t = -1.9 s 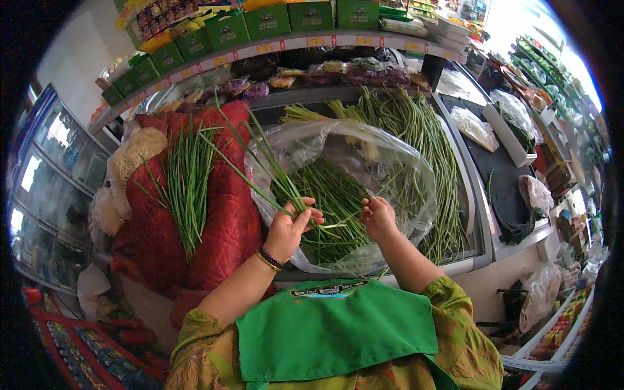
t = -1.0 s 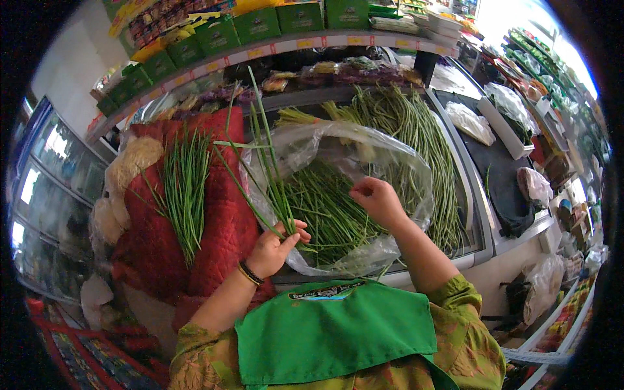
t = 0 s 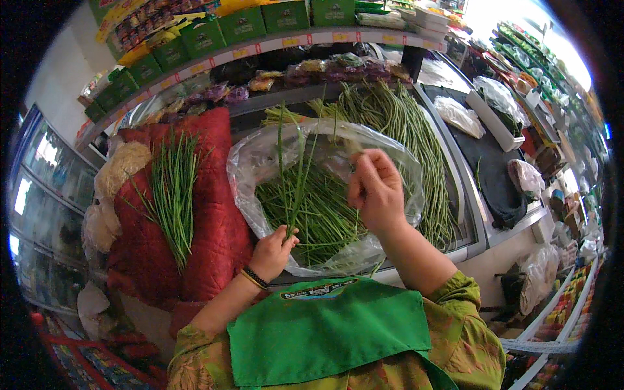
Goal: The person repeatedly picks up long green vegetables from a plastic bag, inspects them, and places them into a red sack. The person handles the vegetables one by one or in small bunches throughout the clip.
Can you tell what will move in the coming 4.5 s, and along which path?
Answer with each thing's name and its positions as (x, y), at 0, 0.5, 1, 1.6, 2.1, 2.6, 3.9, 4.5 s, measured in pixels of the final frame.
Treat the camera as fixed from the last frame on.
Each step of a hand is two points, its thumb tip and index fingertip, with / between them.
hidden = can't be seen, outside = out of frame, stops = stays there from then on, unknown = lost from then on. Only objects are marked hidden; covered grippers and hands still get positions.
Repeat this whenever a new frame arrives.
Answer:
bunch of green chives: (294, 180) (305, 180) (315, 189) (321, 182) (217, 198) (173, 202) hidden hidden
bunch of green chives: hidden hidden hidden hidden hidden hidden (349, 187) (305, 197)
left hand: (292, 237)/(295, 232) (293, 243)/(294, 236) (294, 244)/(293, 240) (277, 250)/(280, 244) (239, 230)/(243, 221) (157, 212)/(144, 202) (276, 228)/(277, 217) (324, 216)/(336, 200)
right hand: (363, 158)/(356, 163) (336, 185)/(336, 179) (326, 151)/(322, 162) (377, 115)/(368, 119) (365, 138)/(361, 136) (363, 236)/(363, 232) (387, 191)/(393, 193) (340, 256)/(343, 251)

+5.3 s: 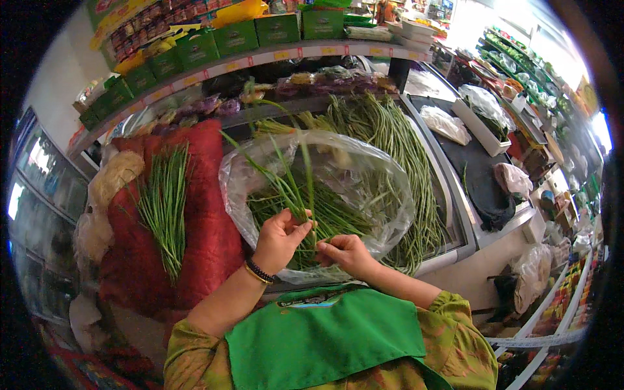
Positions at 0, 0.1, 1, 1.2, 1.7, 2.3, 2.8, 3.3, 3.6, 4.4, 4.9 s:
bunch of green chives: (285, 185) (276, 180) (272, 176) (277, 178) (287, 190) (262, 207) (269, 192) (271, 195) (284, 189) (300, 201) (292, 202)
left hand: (308, 224)/(309, 215) (304, 220)/(304, 210) (295, 226)/(296, 217) (295, 231)/(296, 224) (293, 254)/(295, 248) (269, 253)/(272, 245) (269, 252)/(272, 243) (271, 245)/(273, 241) (277, 242)/(276, 226) (280, 244)/(286, 234) (282, 247)/(286, 237)
right hand: (320, 245)/(318, 253) (319, 245)/(318, 253) (325, 227)/(327, 223) (339, 205)/(338, 194) (330, 149)/(315, 149) (338, 226)/(338, 211) (341, 227)/(337, 217) (342, 231)/(338, 215) (330, 225)/(327, 217) (315, 202)/(317, 197) (316, 199)/(317, 204)

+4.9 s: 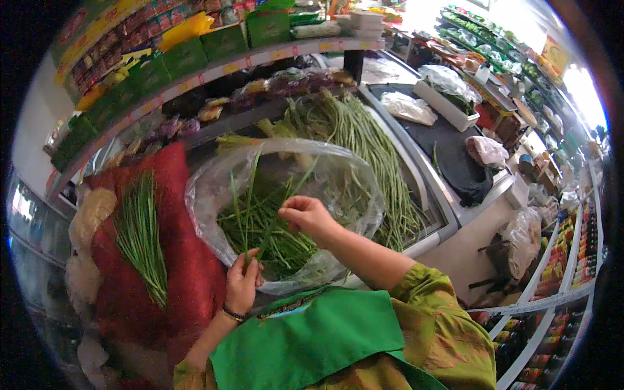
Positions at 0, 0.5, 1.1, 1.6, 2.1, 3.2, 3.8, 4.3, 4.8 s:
bunch of green chives: (257, 216) (264, 209) (267, 204) (146, 227) (140, 242) hidden hidden hidden hidden
bunch of green chives: hidden hidden hidden hidden hidden hidden (295, 214) (296, 209) (261, 187)
left hand: (254, 263)/(257, 252) (256, 265)/(256, 255) (256, 263)/(256, 255) (150, 260)/(148, 257) (140, 282)/(133, 279) (277, 268)/(280, 254) (290, 267)/(295, 256) (284, 218)/(296, 206) (271, 192)/(271, 181)
right hand: (278, 211)/(280, 215) (278, 213)/(276, 216) (296, 198)/(288, 202) (310, 240)/(315, 234) (317, 254)/(317, 244) (323, 270)/(319, 259) (331, 230)/(338, 228) (332, 238)/(330, 240) (318, 231)/(321, 214)

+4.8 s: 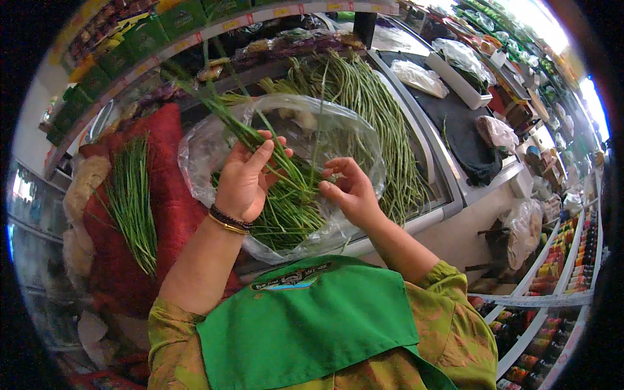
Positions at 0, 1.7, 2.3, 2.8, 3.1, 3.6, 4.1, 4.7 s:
bunch of green chives: (255, 139) (251, 183) (256, 184) (258, 181) (255, 178) (252, 176) (247, 181) (241, 181)
left hand: (266, 146)/(268, 134) (263, 210)/(268, 200) (266, 212)/(272, 201) (266, 216)/(273, 202) (266, 218)/(273, 205) (262, 216)/(270, 207) (253, 216)/(261, 208) (249, 216)/(256, 204)
right hand: (318, 193)/(322, 174) (257, 159)/(260, 161) (259, 176)/(258, 170) (258, 173)/(264, 159) (256, 167)/(260, 161) (261, 144)/(260, 149) (303, 120)/(302, 121) (277, 201)/(266, 197)

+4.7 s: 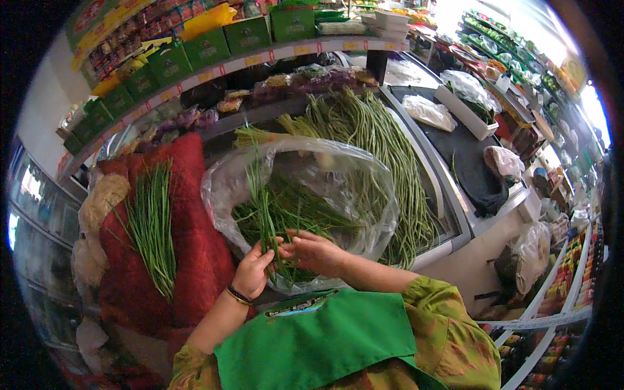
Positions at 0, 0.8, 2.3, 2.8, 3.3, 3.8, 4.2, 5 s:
bunch of green chives: (264, 216) (275, 221) (266, 215) (286, 219) (289, 216) (149, 214) (151, 238) hidden
left hand: (271, 250)/(278, 239) (280, 260)/(291, 251) (268, 252)/(278, 245) (289, 261)/(298, 255) (282, 256)/(289, 252) (155, 234)/(162, 227) (160, 265)/(138, 253) (135, 234)/(120, 227)
right hand: (297, 237)/(286, 232) (278, 192)/(279, 191) (324, 169)/(314, 176) (325, 166)/(313, 174) (370, 148)/(364, 163) (348, 234)/(350, 224) (351, 240)/(351, 234) (350, 245)/(352, 239)

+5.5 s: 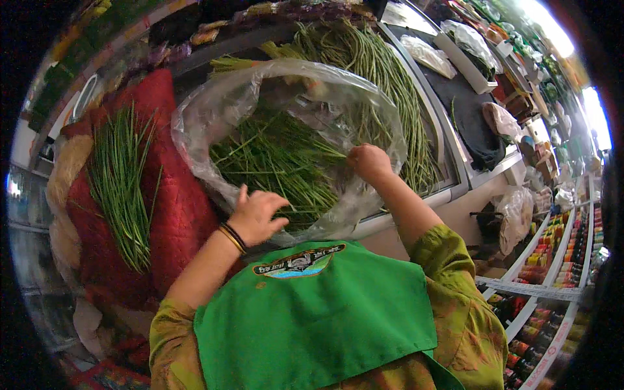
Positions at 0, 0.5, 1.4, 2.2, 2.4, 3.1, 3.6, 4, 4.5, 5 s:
small bunch of green chives: (310, 148) (316, 154) (257, 123) (232, 119) (251, 121) (340, 127) (227, 173) (214, 166) (266, 158) (248, 167)
few green chive stalks: hidden hidden hidden hidden hidden hidden hidden (313, 141) (288, 158) (273, 172)
left hand: (284, 222)/(284, 204) (319, 182)/(325, 168) (302, 186)/(297, 179) (289, 180)/(283, 176) (286, 186)/(283, 171) (275, 199)/(270, 175) (253, 180)/(264, 174) (252, 184)/(262, 177) (288, 173)/(286, 173) (266, 186)/(269, 185)
right hand: (352, 160)/(354, 156) (347, 193)/(339, 194) (307, 198)/(314, 197) (314, 210)/(315, 200) (297, 172)/(294, 170) (341, 124)/(333, 122) (311, 170)/(315, 172) (348, 162)/(349, 159) (316, 198)/(319, 198) (333, 168)/(338, 161)

